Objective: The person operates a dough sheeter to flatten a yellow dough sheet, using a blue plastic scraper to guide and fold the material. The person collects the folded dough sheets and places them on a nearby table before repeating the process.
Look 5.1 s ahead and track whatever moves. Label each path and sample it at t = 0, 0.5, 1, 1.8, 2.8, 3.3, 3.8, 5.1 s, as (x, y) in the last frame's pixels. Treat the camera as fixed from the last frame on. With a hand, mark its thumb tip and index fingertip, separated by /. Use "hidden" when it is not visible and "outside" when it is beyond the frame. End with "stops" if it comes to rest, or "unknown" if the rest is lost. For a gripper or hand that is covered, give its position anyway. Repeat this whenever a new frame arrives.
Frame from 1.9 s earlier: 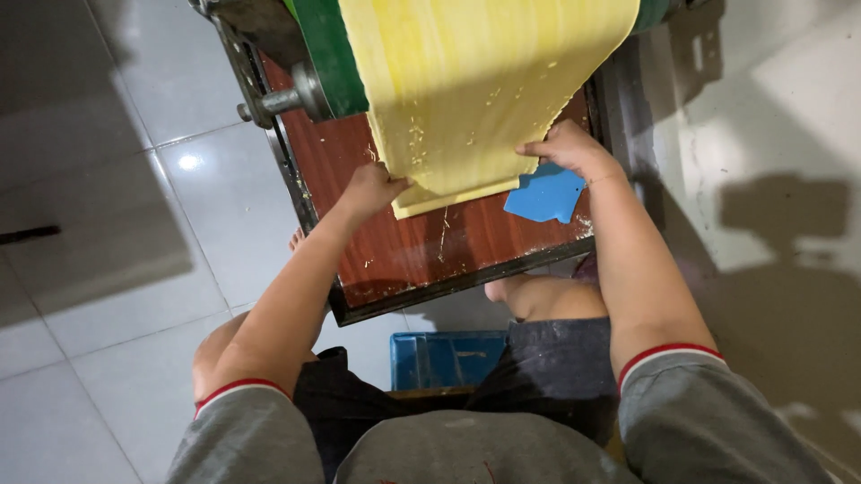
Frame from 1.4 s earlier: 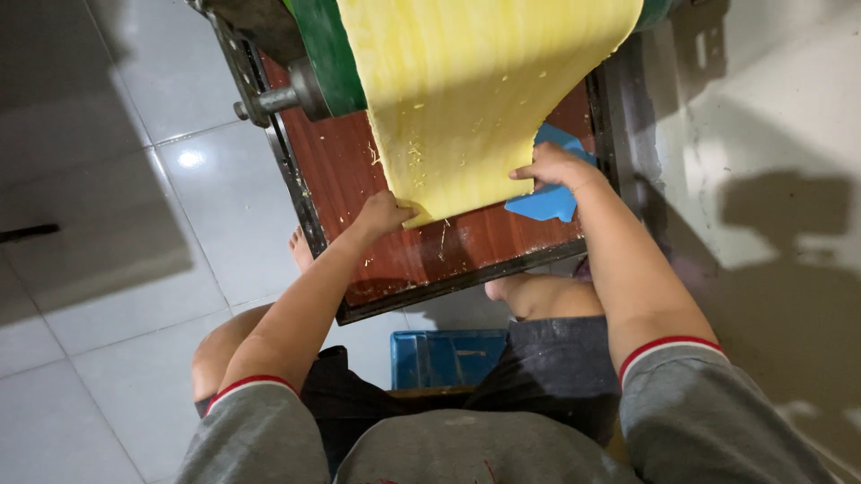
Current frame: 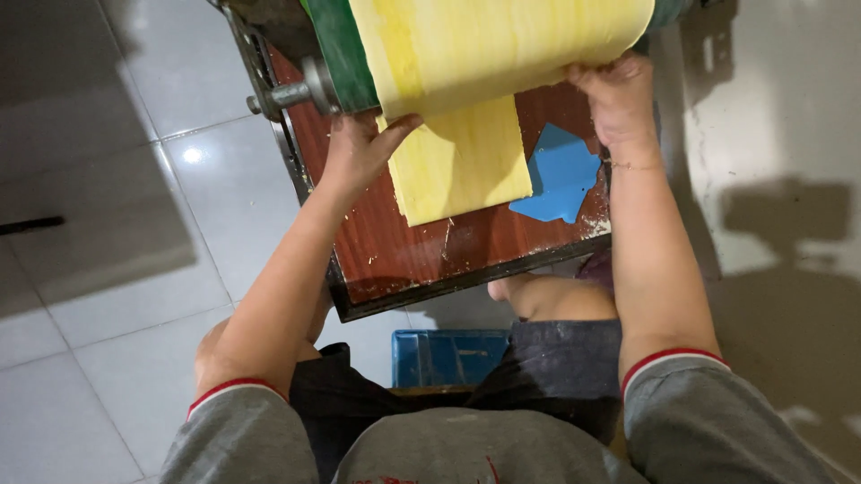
yellow dough sheet: (474, 89) (474, 92) (475, 98) (472, 106) (470, 92) (480, 93) (489, 104) (466, 111)
left hand: (417, 123)/(398, 120) (415, 128)/(416, 119) (416, 174)/(393, 186) (427, 222)/(403, 220) (420, 138)/(371, 127) (422, 137)/(420, 132) (424, 166)/(397, 176) (417, 220)/(406, 218)
right hand: (562, 74)/(573, 44) (560, 96)/(565, 86) (535, 136)/(542, 131) (515, 182)/(527, 184) (550, 82)/(564, 45) (570, 89)/(576, 66) (538, 124)/(535, 105) (510, 172)/(522, 173)

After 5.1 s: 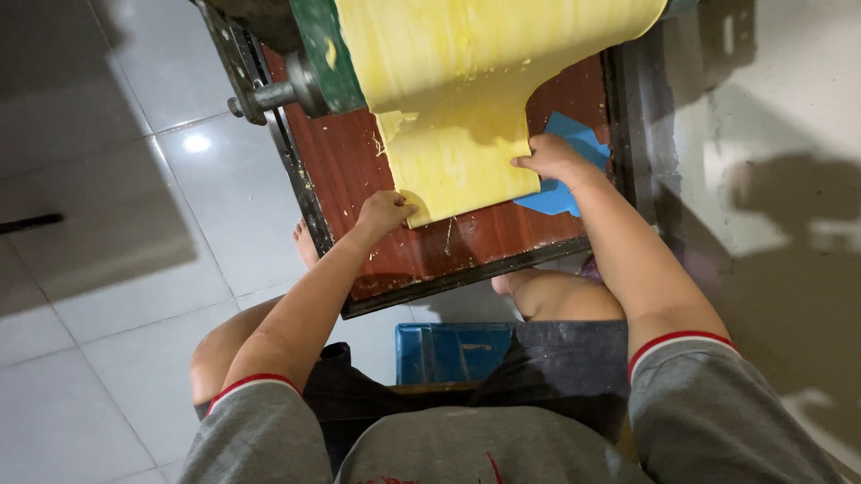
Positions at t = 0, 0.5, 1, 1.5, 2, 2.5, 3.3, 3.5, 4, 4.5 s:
left hand: (418, 211)/(407, 209) (392, 174)/(387, 172) (417, 123)/(384, 78) (416, 127)/(408, 117) (420, 158)/(367, 164) (433, 207)/(402, 204) (428, 222)/(412, 225) (427, 219)/(412, 222) (411, 147)/(381, 108) (418, 122)/(397, 141)
right hand: (514, 161)/(526, 161) (535, 136)/(555, 128) (598, 56)/(638, 82) (581, 82)/(590, 71) (555, 119)/(568, 112) (534, 155)/(547, 152) (524, 178)/(546, 183) (524, 177)/(547, 183) (551, 99)/(577, 70) (564, 82)/(566, 68)

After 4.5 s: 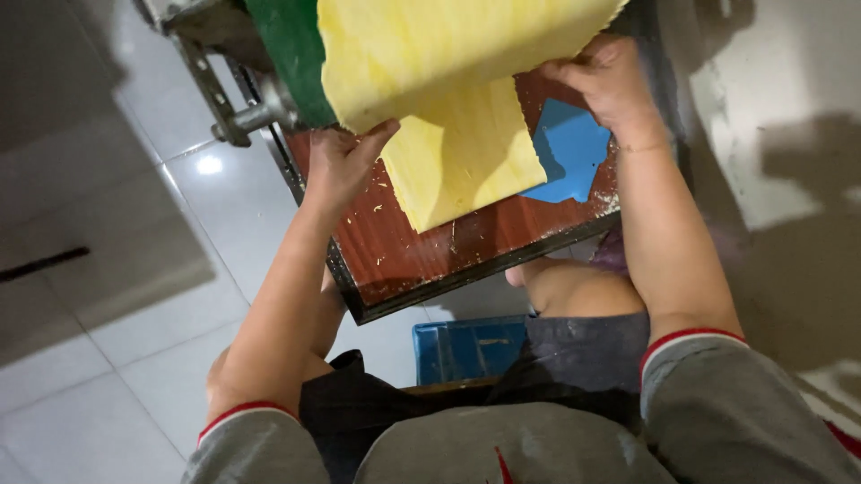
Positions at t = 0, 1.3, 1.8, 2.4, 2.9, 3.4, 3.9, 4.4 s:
yellow dough sheet: (451, 87) (438, 89) (427, 89) (423, 90) (436, 86) (444, 89) (445, 91) (446, 97)
left hand: (395, 126)/(376, 147) (427, 197)/(414, 209) (442, 229)/(416, 222) (431, 222)/(410, 225) (374, 154)/(354, 126) (389, 148)/(370, 156) (392, 136)/(373, 151) (413, 175)/(364, 185)
right hand: (540, 69)/(540, 54) (521, 154)/(545, 154) (516, 184)/(546, 171) (515, 178)/(547, 174) (539, 90)/(563, 57) (540, 92)/(538, 69) (543, 78)/(591, 76) (526, 126)/(583, 112)

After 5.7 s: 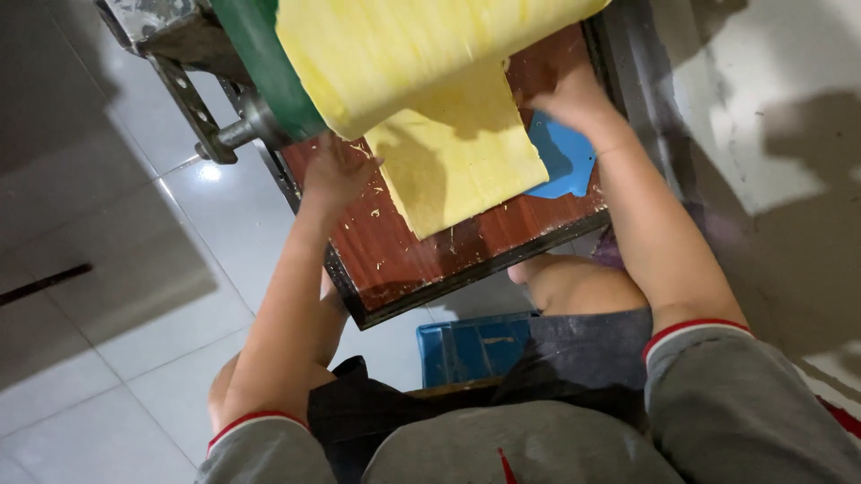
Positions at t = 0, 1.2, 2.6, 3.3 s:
yellow dough sheet: (430, 94) (447, 102) (456, 145) (454, 152)
left hand: (381, 160)/(349, 143) (412, 175)/(389, 198) (372, 164)/(398, 162) (404, 185)/(392, 185)
right hand: (525, 100)/(538, 47) (530, 121)/(520, 98) (524, 113)/(521, 111) (518, 166)/(538, 150)

